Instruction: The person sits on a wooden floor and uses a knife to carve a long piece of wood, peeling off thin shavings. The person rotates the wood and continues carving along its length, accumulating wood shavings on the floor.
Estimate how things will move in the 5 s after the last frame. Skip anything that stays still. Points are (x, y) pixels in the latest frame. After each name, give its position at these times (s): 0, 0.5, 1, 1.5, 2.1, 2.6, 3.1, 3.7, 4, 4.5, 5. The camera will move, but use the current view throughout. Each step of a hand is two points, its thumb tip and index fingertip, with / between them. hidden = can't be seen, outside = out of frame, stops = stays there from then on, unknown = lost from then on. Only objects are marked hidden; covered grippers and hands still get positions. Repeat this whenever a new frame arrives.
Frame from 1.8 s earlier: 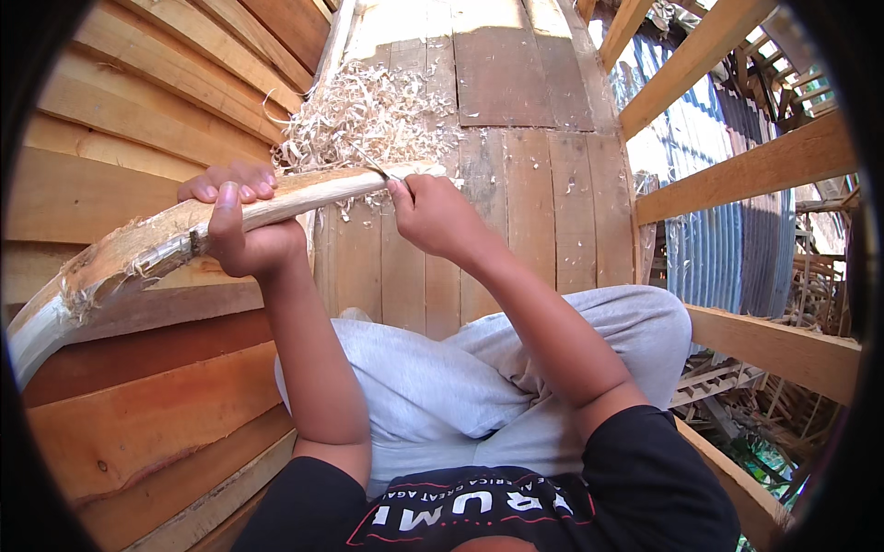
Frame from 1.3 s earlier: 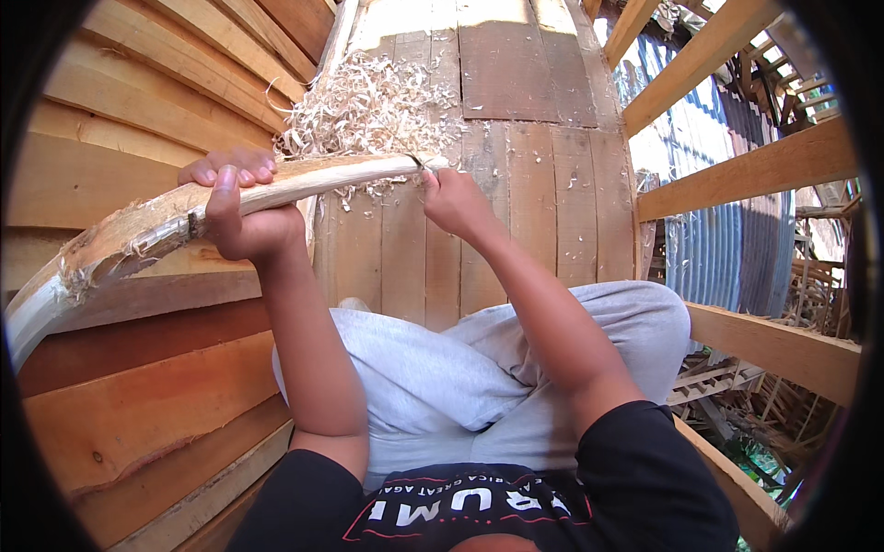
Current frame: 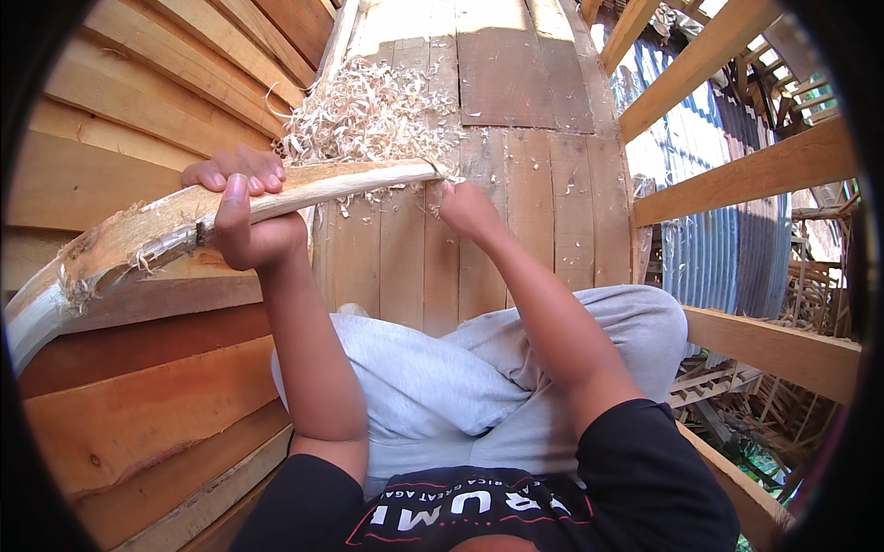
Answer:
long tapered piece of wood: (256, 200) (239, 202) (207, 205) (197, 234) (150, 398) (149, 352) (168, 248) (157, 164) (169, 134) (185, 98) (188, 105)
carving knife: (439, 171) (425, 169) (434, 168) (422, 174) (346, 201) (351, 215) (390, 208) (419, 215) (352, 176) (401, 201) (423, 218)
left hand: (237, 186)/(213, 181) (221, 187)/(209, 187) (233, 176)/(213, 181) (248, 187)/(220, 196) (150, 366)/(130, 361) (166, 304)/(148, 317) (209, 213)/(192, 226) (223, 138)/(206, 141) (239, 115)/(214, 117) (246, 84)/(219, 84) (247, 86)/(225, 85)
right hand: (437, 185)/(445, 202) (432, 184)/(441, 201) (427, 183)/(438, 202) (430, 185)/(443, 203) (370, 228)/(395, 244) (379, 238)/(395, 249) (396, 221)/(413, 242) (421, 220)/(434, 243) (373, 192)/(385, 221) (406, 204)/(414, 230) (420, 224)/(428, 245)

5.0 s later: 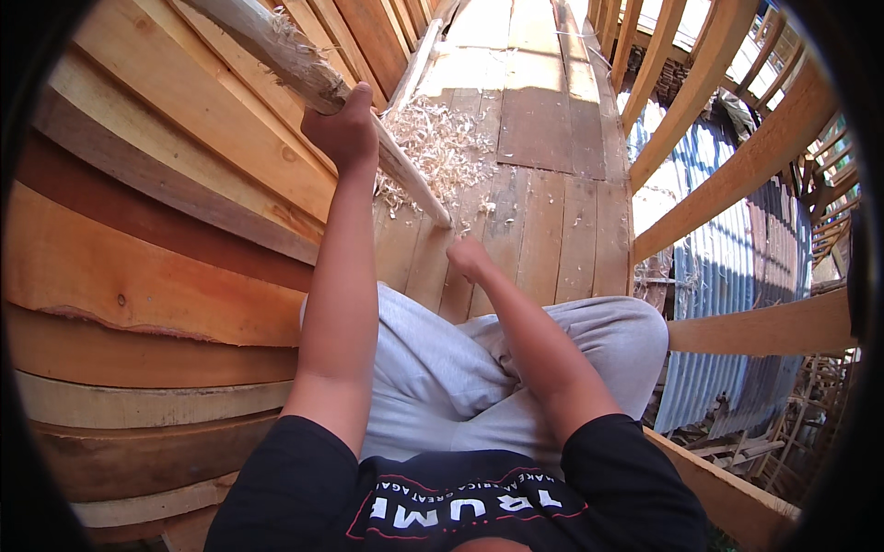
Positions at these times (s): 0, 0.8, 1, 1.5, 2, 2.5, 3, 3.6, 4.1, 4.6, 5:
long tapered piece of wood: (320, 83) (303, 87) (313, 75) (337, 66) (331, 82) (284, 153) (296, 155) (298, 149) (297, 149) (289, 161) (282, 166)
carving knife: (457, 230) (408, 171) (464, 217) (467, 222) (433, 204) (393, 194) (428, 204) (430, 209) (427, 205) (440, 201) (441, 210)
left hand: (362, 84)/(346, 79) (344, 87)/(325, 85) (351, 73)/(329, 79) (375, 61)/(342, 76) (375, 89)/(334, 95) (326, 132)/(316, 130) (341, 136)/(327, 133) (333, 128)/(319, 127) (324, 126)/(312, 126) (315, 136)/(304, 137) (311, 140)/(307, 144)
right hand: (453, 234)/(457, 255) (425, 186)/(428, 215) (453, 217)/(455, 241) (449, 219)/(452, 241) (432, 206)/(433, 225) (411, 206)/(413, 224) (436, 214)/(440, 231) (435, 218)/(439, 239) (432, 218)/(436, 238) (446, 215)/(447, 225) (447, 220)/(439, 234)

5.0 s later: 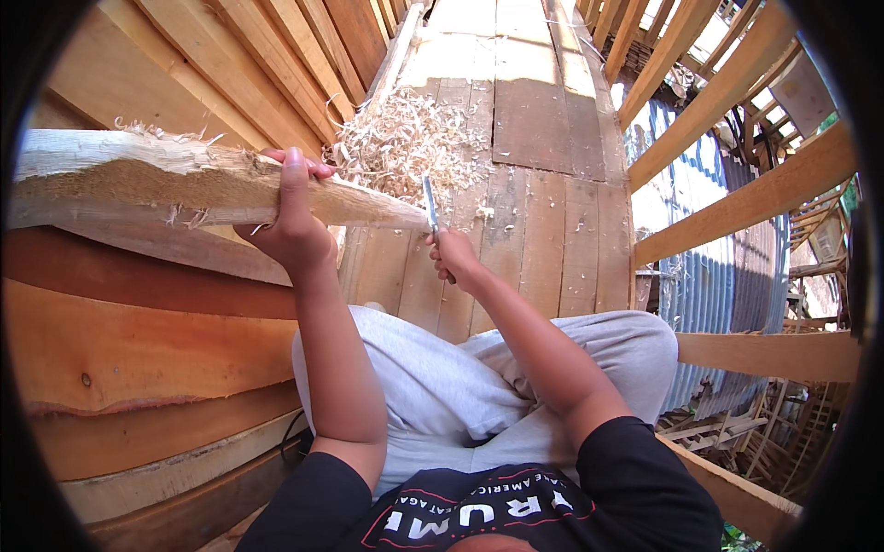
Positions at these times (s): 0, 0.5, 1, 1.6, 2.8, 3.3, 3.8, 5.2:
long tapered piece of wood: (257, 190) (268, 202) (258, 228) (160, 317) (186, 270) (215, 243) (215, 239) (203, 249)
carving knife: (432, 218) (435, 198) (434, 201) (460, 221) (489, 232) (509, 194) (511, 215) (554, 226)
left hand: (294, 154)/(288, 159) (313, 164)/(295, 166) (306, 186)/(288, 186) (169, 269)/(167, 264) (206, 223)/(200, 227) (242, 202)/(229, 203) (244, 202)/(233, 201) (227, 208)/(216, 205)
right hand: (440, 228)/(431, 244) (435, 210)/(447, 246) (439, 210)/(459, 244) (469, 229)/(475, 229) (511, 234)/(502, 222) (528, 208)/(524, 194) (532, 223)/(526, 207) (570, 217)/(566, 203)

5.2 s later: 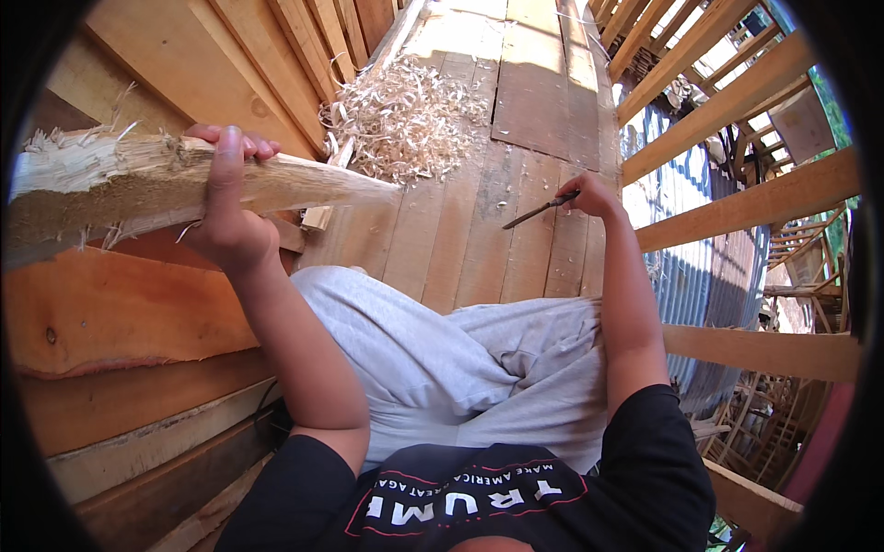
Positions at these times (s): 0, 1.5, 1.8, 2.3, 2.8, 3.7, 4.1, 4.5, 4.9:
long tapered piece of wood: (196, 181) (120, 251) (121, 249) (155, 211) (246, 144) (294, 148) (296, 124) (294, 105) (274, 99)
carving knife: (544, 208) (426, 204) (423, 211) (469, 179) (535, 131) (458, 173) (437, 185) (441, 183) (419, 174)
left hand: (232, 136)/(218, 134) (142, 199)/(131, 191) (143, 199)/(132, 190) (195, 160)/(178, 158) (340, 129)/(311, 113) (376, 138)/(358, 119) (344, 111)/(329, 86) (340, 82)/(329, 95) (304, 72)/(311, 95)
right hand: (561, 201)/(557, 188) (450, 220)/(447, 211) (454, 217)/(446, 208) (504, 187)/(498, 177) (538, 153)/(537, 160) (462, 190)/(461, 203) (445, 200)/(443, 225) (449, 198)/(449, 225) (431, 195)/(432, 218)

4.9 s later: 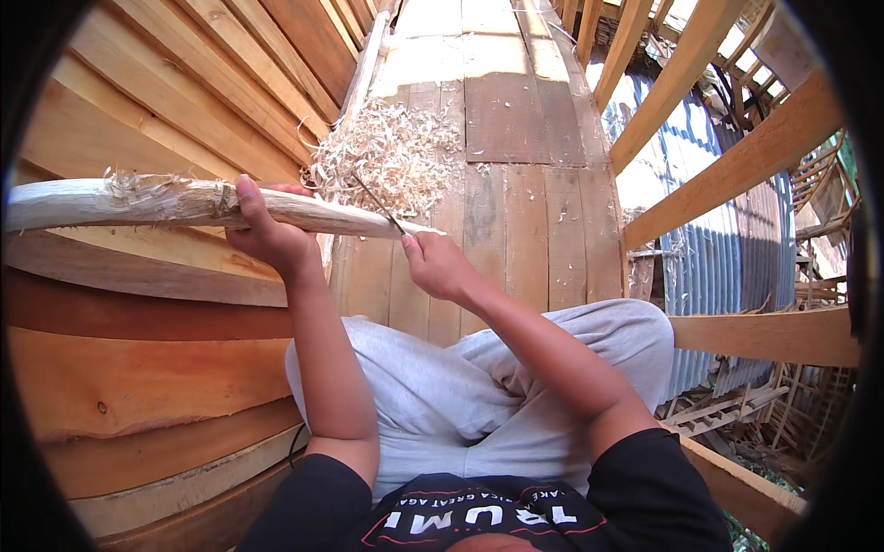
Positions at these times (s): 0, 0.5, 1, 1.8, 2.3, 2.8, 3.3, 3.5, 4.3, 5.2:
long tapered piece of wood: (228, 204) (213, 207) (278, 138) (266, 128) (270, 135) (243, 154) (245, 161) (260, 150) (237, 156) (219, 202)
carving knife: (392, 221) (381, 223) (413, 202) (424, 215) (427, 227) (403, 220) (392, 211) (437, 236) stops
left hand: (241, 178)/(260, 189) (230, 182)/(256, 190) (319, 131)/(316, 140) (303, 113)/(303, 122) (307, 117)/(301, 124) (279, 128)/(279, 138) (281, 134)/(283, 144) (292, 125)/(297, 142) (266, 130)/(277, 143) (232, 174)/(257, 186)
right hand: (406, 239)/(415, 259) (396, 240)/(407, 255) (422, 219)/(424, 241) (431, 229)/(432, 249) (429, 232)/(430, 252) (410, 231)/(413, 247) (411, 230)/(418, 243) (436, 241)/(439, 257) (427, 237)/(427, 256) (435, 244)/(440, 260)

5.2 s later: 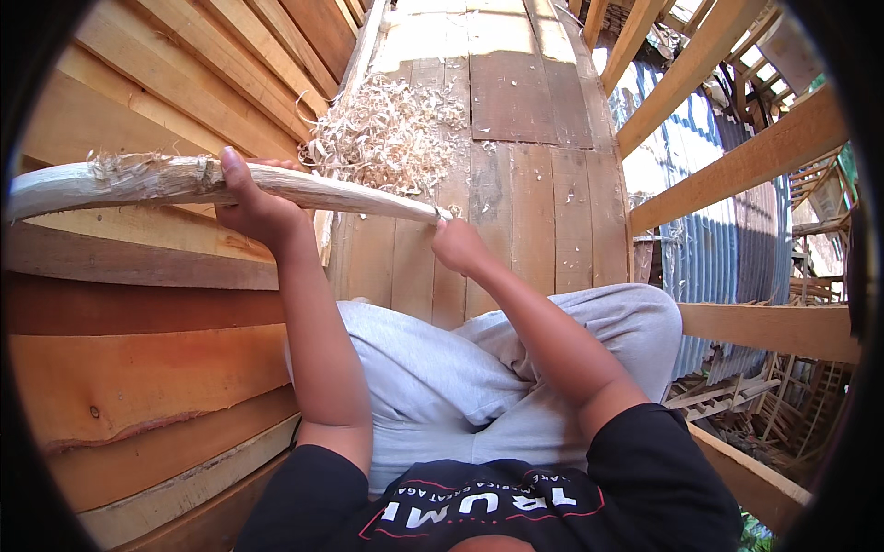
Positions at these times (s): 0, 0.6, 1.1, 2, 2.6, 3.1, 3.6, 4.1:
long tapered piece of wood: (211, 179) (232, 169) (201, 198) (209, 208) (198, 229) (198, 214) stops
carving knife: (438, 213) (417, 207) (407, 219) (376, 224) (395, 215) (416, 219) (398, 206) (394, 217)
left hand: (226, 148)/(252, 161) (248, 136)/(276, 152) (217, 174)/(236, 183) (232, 168)/(225, 177) (223, 196)/(206, 195) (226, 186)/(212, 186) stops
right hand: (438, 222)/(443, 239) (431, 222)/(439, 248) (420, 224)/(434, 246) (395, 233)/(403, 249) (403, 226)/(413, 243) (417, 230)/(426, 244) (406, 224)/(414, 241) (398, 226)/(408, 244)

